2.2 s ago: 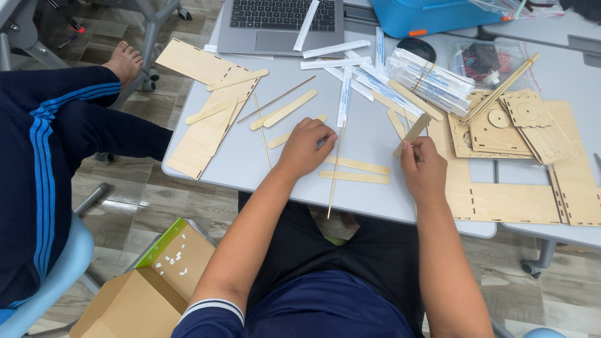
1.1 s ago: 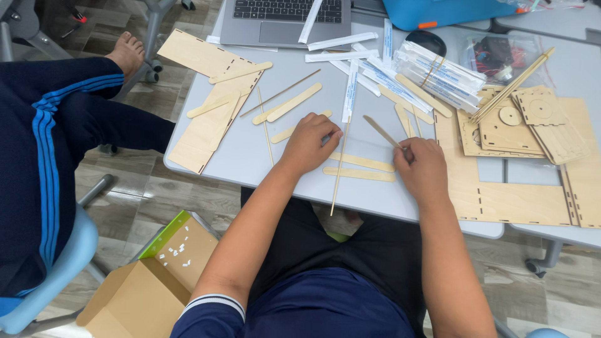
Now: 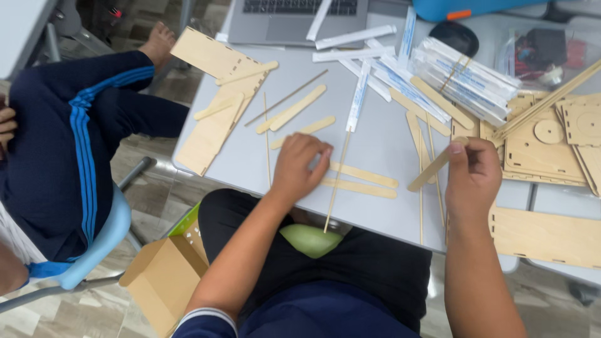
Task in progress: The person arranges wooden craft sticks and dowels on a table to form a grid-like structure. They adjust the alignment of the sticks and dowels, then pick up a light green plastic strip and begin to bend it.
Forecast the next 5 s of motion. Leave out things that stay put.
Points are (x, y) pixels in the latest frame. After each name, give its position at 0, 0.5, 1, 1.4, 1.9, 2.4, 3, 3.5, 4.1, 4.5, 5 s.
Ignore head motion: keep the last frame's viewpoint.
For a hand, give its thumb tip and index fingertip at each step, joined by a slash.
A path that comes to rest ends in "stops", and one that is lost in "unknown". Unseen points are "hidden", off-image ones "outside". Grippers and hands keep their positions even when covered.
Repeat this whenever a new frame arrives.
wooden craft stick: (438, 164) (400, 130) (394, 129) (399, 127) (385, 130) stops
thin wooden dowel: (337, 182) (343, 176) (323, 164) (275, 126) (294, 134) stops
left hand: (329, 154)/(328, 149) (335, 221)/(324, 227) (313, 201)/(321, 208) (277, 190)/(279, 189) (286, 183)/(278, 187) (318, 191)/(312, 186) (346, 201)/(340, 196) (354, 220)/(347, 215) (350, 212)/(344, 209) (341, 204)/(339, 196) (398, 5)/outside
right hand: (455, 143)/(460, 144) (431, 139)/(439, 133) (415, 151)/(416, 137) (422, 143)/(426, 136) (419, 142)/(426, 135) (419, 141)/(427, 126) outside outside outside unknown

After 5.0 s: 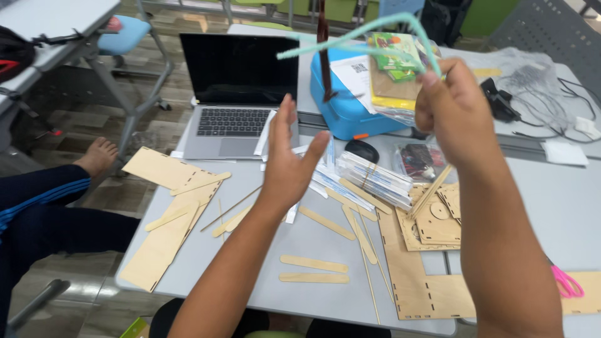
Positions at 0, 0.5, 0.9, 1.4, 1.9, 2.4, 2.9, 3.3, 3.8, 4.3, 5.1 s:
bundle of brown pipe cleaners: (324, 52) (297, 165) (309, 141) (396, 63) (406, 96) stops
light green pipe cleaner: (376, 26) (302, 214) (326, 271) (345, 255) (416, 245) outside outside outside outside outside outside
light green pipe cleaner: (376, 47) (324, 188) (331, 252) (338, 250) (390, 243) outside outside outside outside outside outside
left hand: (323, 138)/(290, 104) (284, 131)/(295, 145) (279, 98)/(289, 113) (349, 36)/(357, 47) (304, 153)/(323, 147) (303, 291)/(312, 308) (262, 288)/(287, 302) (297, 317)/(297, 336) outside outside outside
right hand: (431, 74)/(426, 82) (320, 231)/(312, 241) (323, 295)/(318, 303) (342, 302)/(337, 309) (366, 288)/(355, 298) outside outside outside outside (367, 324)/(366, 318) (463, 278)/(458, 276)

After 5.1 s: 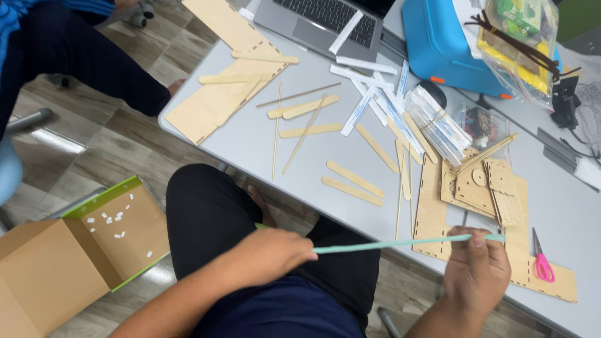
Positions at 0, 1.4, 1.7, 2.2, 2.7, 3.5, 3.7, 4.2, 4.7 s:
light green pipe cleaner: (385, 244) (308, 185) (316, 191) (328, 214) (300, 244) (320, 225) (324, 222) (329, 236) (322, 233)
light green pipe cleaner: (385, 244) (308, 185) (316, 191) (328, 214) (300, 241) (320, 225) (320, 222) (317, 232) (317, 232)
wooden craft stick: (355, 178) (358, 180) (388, 163) (391, 186) (369, 196) (388, 160) stops
wooden craft stick: (352, 192) (354, 184) (368, 173) stops
left hand: (314, 259)/(300, 256) (290, 210)/(291, 231) (300, 214)/(300, 235) (315, 240)/(304, 234) (343, 196)/(346, 191) (350, 221)/(348, 216) (350, 228)/(348, 222) (339, 245)/(336, 236) (345, 239)/(344, 236)
right hand: (477, 238)/(472, 235) (356, 190)/(365, 181) (389, 171)/(394, 171) (365, 189)/(354, 186) (356, 208)/(352, 191) (359, 217)/(359, 211) (357, 227)/(358, 220) (347, 240)/(347, 238) (352, 243)/(351, 234)

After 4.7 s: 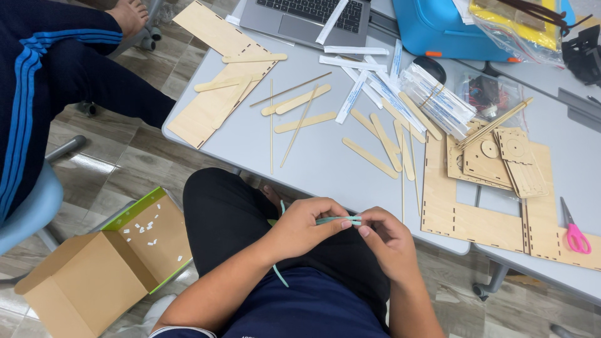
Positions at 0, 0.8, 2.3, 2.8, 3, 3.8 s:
light green pipe cleaner: (329, 221) (322, 221) (338, 221) (406, 244) (423, 256) (357, 227)
light green pipe cleaner: (324, 221) (319, 221) (329, 220) (318, 199) (327, 198) (326, 233)
left hand: (350, 224)/(350, 222) (345, 220)/(347, 214) (347, 223)/(355, 217) (329, 194)/(335, 191) (336, 202)/(345, 197) (350, 233)/(356, 224)
right hand: (361, 228)/(359, 220) (357, 216)/(363, 215) (358, 227)/(360, 220) (506, 247)/(505, 249) (454, 263)/(463, 264) (360, 232)/(372, 224)

